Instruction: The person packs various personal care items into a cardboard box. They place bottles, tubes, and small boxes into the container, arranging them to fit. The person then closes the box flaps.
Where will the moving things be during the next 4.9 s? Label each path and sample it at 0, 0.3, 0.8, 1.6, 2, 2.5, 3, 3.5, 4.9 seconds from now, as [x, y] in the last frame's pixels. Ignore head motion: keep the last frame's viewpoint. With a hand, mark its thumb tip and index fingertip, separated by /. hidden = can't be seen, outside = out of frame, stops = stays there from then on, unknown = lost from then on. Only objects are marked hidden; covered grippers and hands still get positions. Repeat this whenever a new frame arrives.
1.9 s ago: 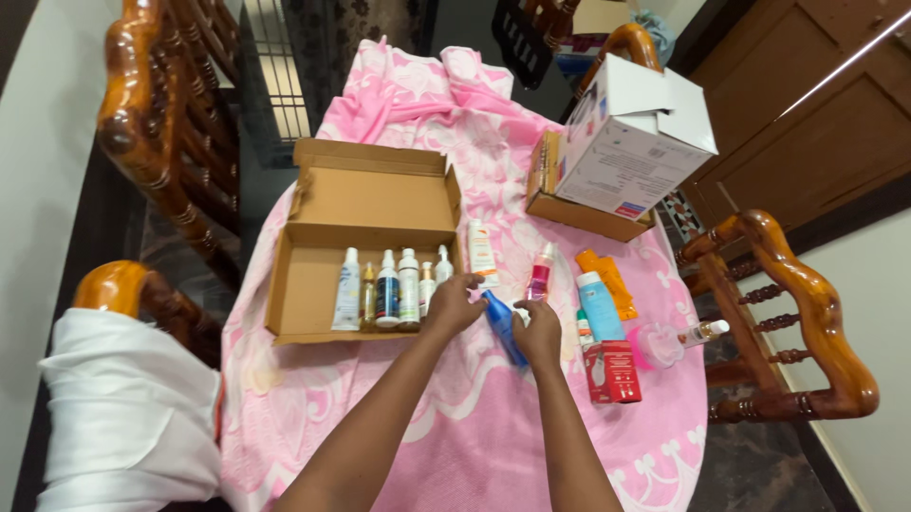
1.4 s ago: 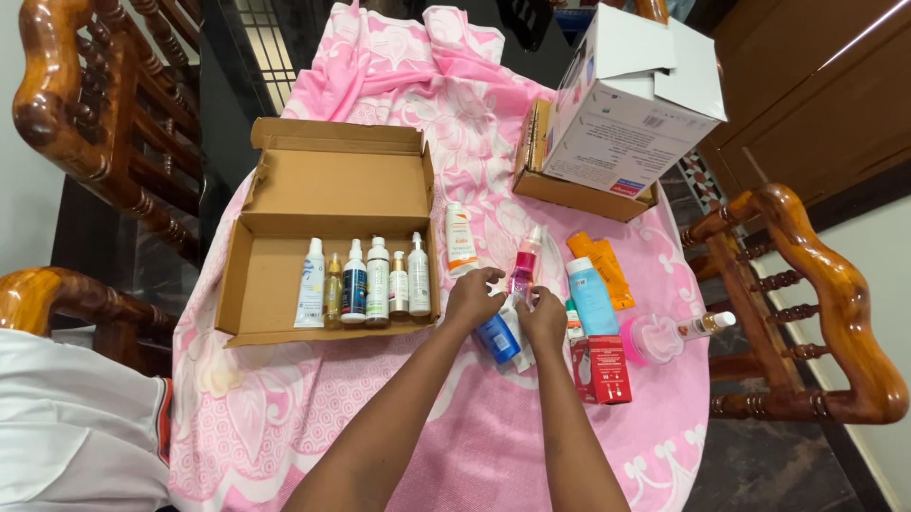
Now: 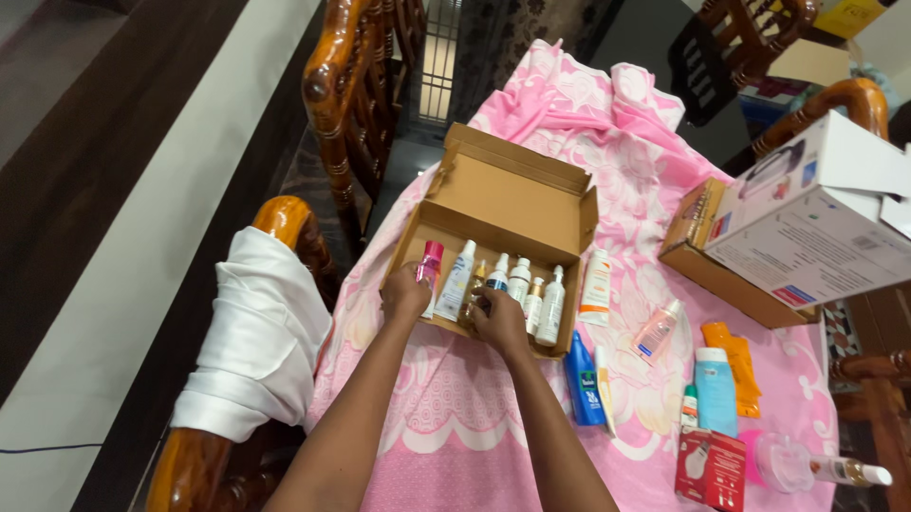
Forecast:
magenta and white tube: [428, 273] [429, 273] [439, 271] [448, 270] stops
pale pink bottle with white cap: [656, 331] [656, 331] [656, 331] [656, 331] [656, 331] [657, 326] [618, 307] [487, 281] [426, 264]
left hand: [427, 280]/[423, 267] [427, 284]/[423, 260] [427, 288]/[433, 262] [560, 309]/[565, 280] [630, 333]/[635, 308] [628, 337]/[632, 314] [611, 312]/[597, 290] [484, 285]/[475, 265] [399, 263]/[401, 261]
right hand: [474, 308]/[476, 292] [472, 309]/[474, 295] [473, 315]/[478, 295] [589, 325]/[594, 318] [638, 350]/[644, 343] [635, 346]/[674, 333] [610, 331]/[613, 321] [492, 300]/[493, 291] [432, 297]/[448, 284]

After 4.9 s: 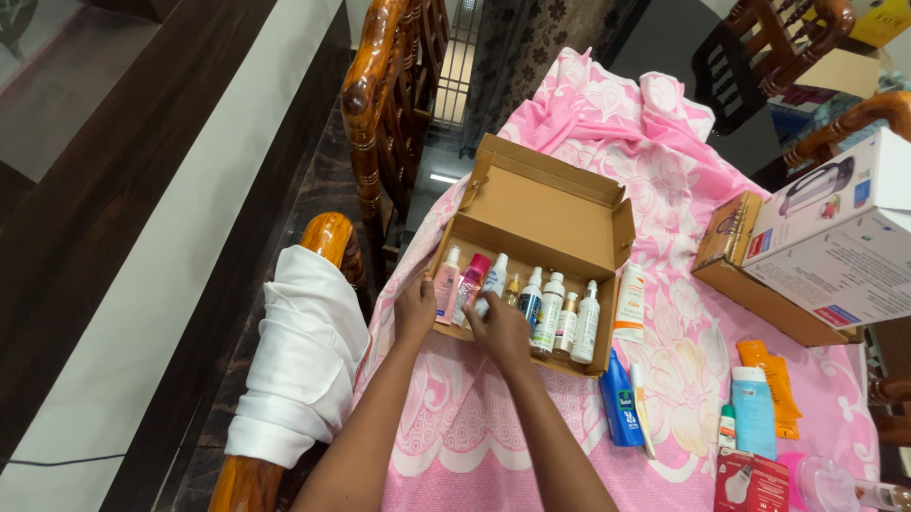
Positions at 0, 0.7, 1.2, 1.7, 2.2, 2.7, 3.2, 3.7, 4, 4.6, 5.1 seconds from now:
peach and cream tube with white cap: [642, 410] [642, 410] [642, 410] [637, 409] [639, 371] [543, 316] [494, 279] [474, 277] [475, 277] [485, 273] [485, 273]
left hand: [428, 278]/[428, 275] [441, 274]/[439, 265] [595, 331]/[593, 306] [623, 362]/[627, 341] [634, 363]/[623, 338] [540, 310]/[534, 291] [439, 290]/[432, 253] [441, 299]/[431, 254] [442, 293]/[433, 253] [560, 314]/[560, 276] [614, 347]/[616, 314]
right hand: [464, 314]/[479, 300] [528, 349]/[525, 342] [636, 376]/[647, 369] [623, 387]/[649, 374] [637, 335]/[643, 330] [547, 321]/[545, 313] [500, 283]/[504, 277] [485, 294]/[497, 266] [487, 294]/[498, 264] [601, 313]/[608, 300] [633, 346]/[641, 337]

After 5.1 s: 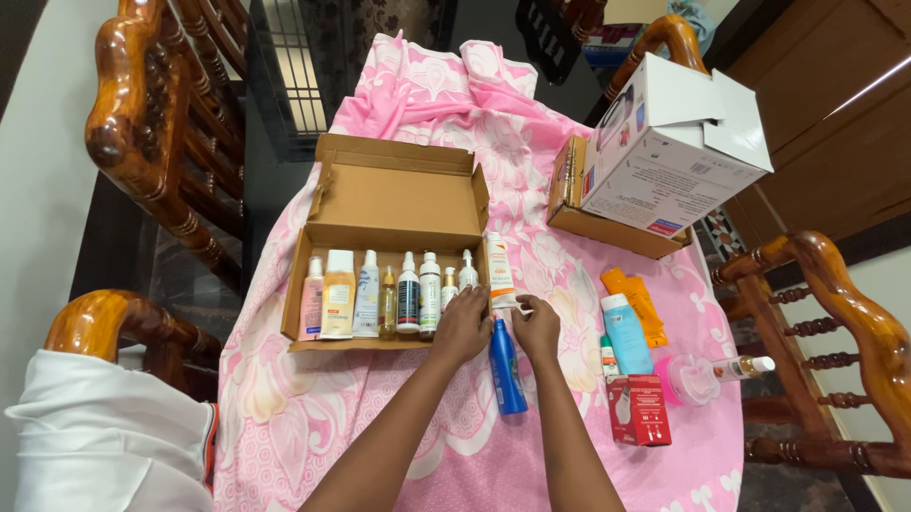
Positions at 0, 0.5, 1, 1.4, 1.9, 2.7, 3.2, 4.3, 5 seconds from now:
peach and cream tube with white cap: [337, 296] [337, 296] [337, 296] [337, 296] [337, 296] [337, 296] [317, 277] stops
white tube with orange stripe: [500, 270] [498, 267] [519, 279] [453, 277] [361, 290] [363, 288] [351, 286] [383, 288] [381, 281]
white tube with blue print: [367, 294] [367, 294] [367, 294] [367, 294] [367, 294] [367, 294] [367, 294] [371, 262] [363, 265]
small gold dropper bottle: [389, 303] [389, 303] [389, 303] [389, 303] [389, 303] [389, 303] [389, 303] [414, 280] [395, 285]
left hand: [492, 318]/[486, 285] [491, 319]/[484, 284] [489, 321]/[484, 284] [442, 288]/[435, 275] [363, 300]/[347, 283] [365, 302]/[353, 279] [350, 295]/[336, 278] [384, 302]/[373, 272] [385, 301]/[368, 279]
right hand: [514, 309]/[520, 298] [493, 297]/[517, 274] [522, 294]/[516, 296] [458, 308]/[460, 295] [386, 310]/[393, 298] [381, 316]/[390, 293] [373, 323]/[394, 293] [420, 297]/[424, 290] [388, 309]/[412, 288]

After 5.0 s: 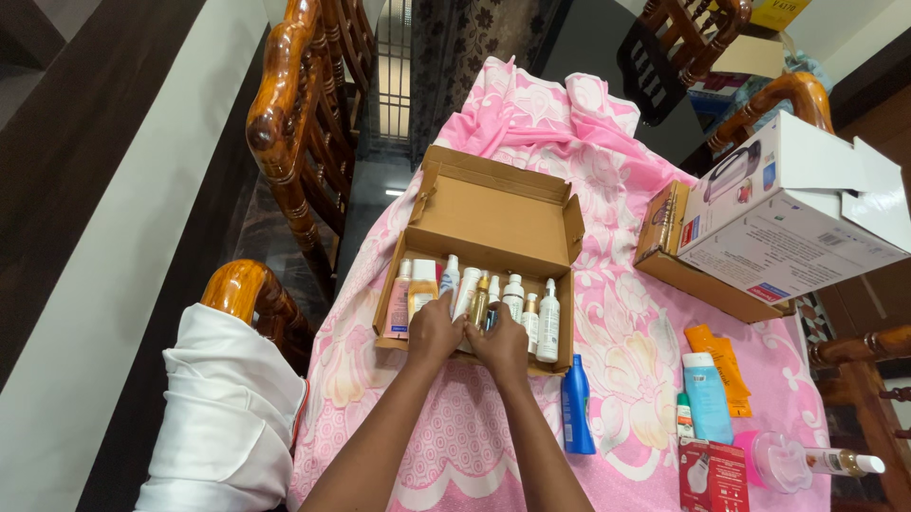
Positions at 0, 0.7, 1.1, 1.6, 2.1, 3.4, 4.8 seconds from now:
small white bottle with green cap: [683, 417] [683, 417] [683, 417] [683, 417] [683, 417] [648, 390] [519, 365]
left hand: [465, 316]/[450, 291] [449, 311]/[444, 293] [446, 318]/[444, 291] [428, 325]/[439, 294] [447, 324]/[439, 281] [616, 389]/[618, 356] [512, 347]/[514, 325]
right hand: [467, 324]/[491, 308] [462, 320]/[480, 305] [462, 321]/[483, 301] [462, 337]/[482, 300] [458, 336]/[475, 298] [647, 404]/[658, 390] [528, 363]/[524, 359]

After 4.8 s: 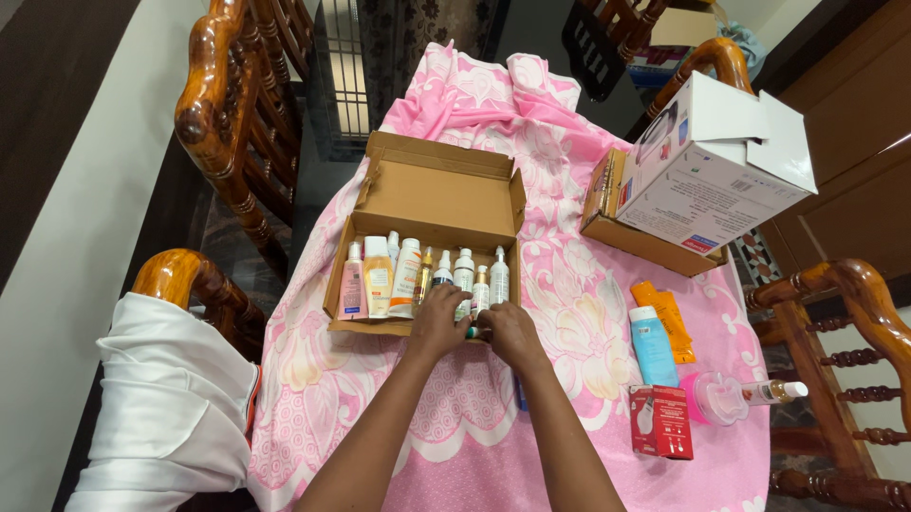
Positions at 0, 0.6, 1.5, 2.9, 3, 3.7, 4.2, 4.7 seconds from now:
small white bottle with green cap: [477, 333] [488, 274] [473, 278] [471, 270] [471, 270] [471, 270] [471, 270] hidden
light blue tube with white cap: [652, 347] [652, 347] [652, 347] [587, 326] [586, 323] [579, 328] stops
orange tube: [648, 297] [648, 297] [648, 297] [648, 297] [648, 297] [627, 304] [559, 311] [473, 293]
orange tube: [675, 326] [675, 326] [675, 326] [675, 326] [675, 326] [638, 309] [579, 298] [506, 285]
left hand: [469, 316]/[469, 296] [462, 295]/[460, 275] [468, 301]/[466, 277] [575, 341]/[581, 305] [570, 350]/[578, 315] [562, 352]/[575, 315] [560, 312]/[555, 305] [472, 292]/[461, 280]
right hand: [486, 331]/[482, 327] [489, 272]/[498, 266] [474, 282]/[480, 277] [596, 321]/[611, 313] [624, 324]/[644, 319] [629, 329]/[646, 323] [574, 310]/[574, 299] [510, 296]/[508, 297]

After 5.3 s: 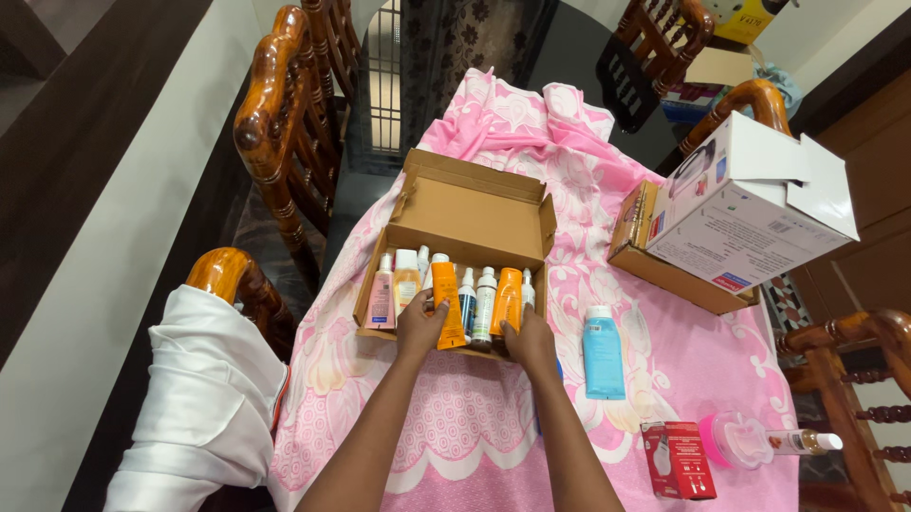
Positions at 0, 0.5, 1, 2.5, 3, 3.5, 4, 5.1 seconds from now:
navy spray bottle with white top: [467, 302] [467, 302] [467, 302] [464, 276] [469, 298] stops
orange tube: [447, 303] [474, 309] [480, 301] [453, 283] [457, 291] stops
dark blue oil bottle: [556, 388] [556, 388] [556, 388] [556, 388] [556, 388] [556, 388] [557, 386] [485, 300]
left hand: [447, 303]/[436, 293] [467, 304]/[461, 293] [454, 307]/[443, 292] [442, 309]/[436, 286] [449, 312]/[441, 300] [524, 329]/[522, 298] [545, 350]/[548, 325] [478, 321]/[473, 291]
right hand: [504, 322]/[527, 303] [479, 319]/[479, 317] [479, 314]/[493, 308] [451, 306]/[465, 291] [485, 309]/[489, 305] [577, 334]/[579, 330] [537, 379]/[562, 359] [479, 305]/[510, 282]

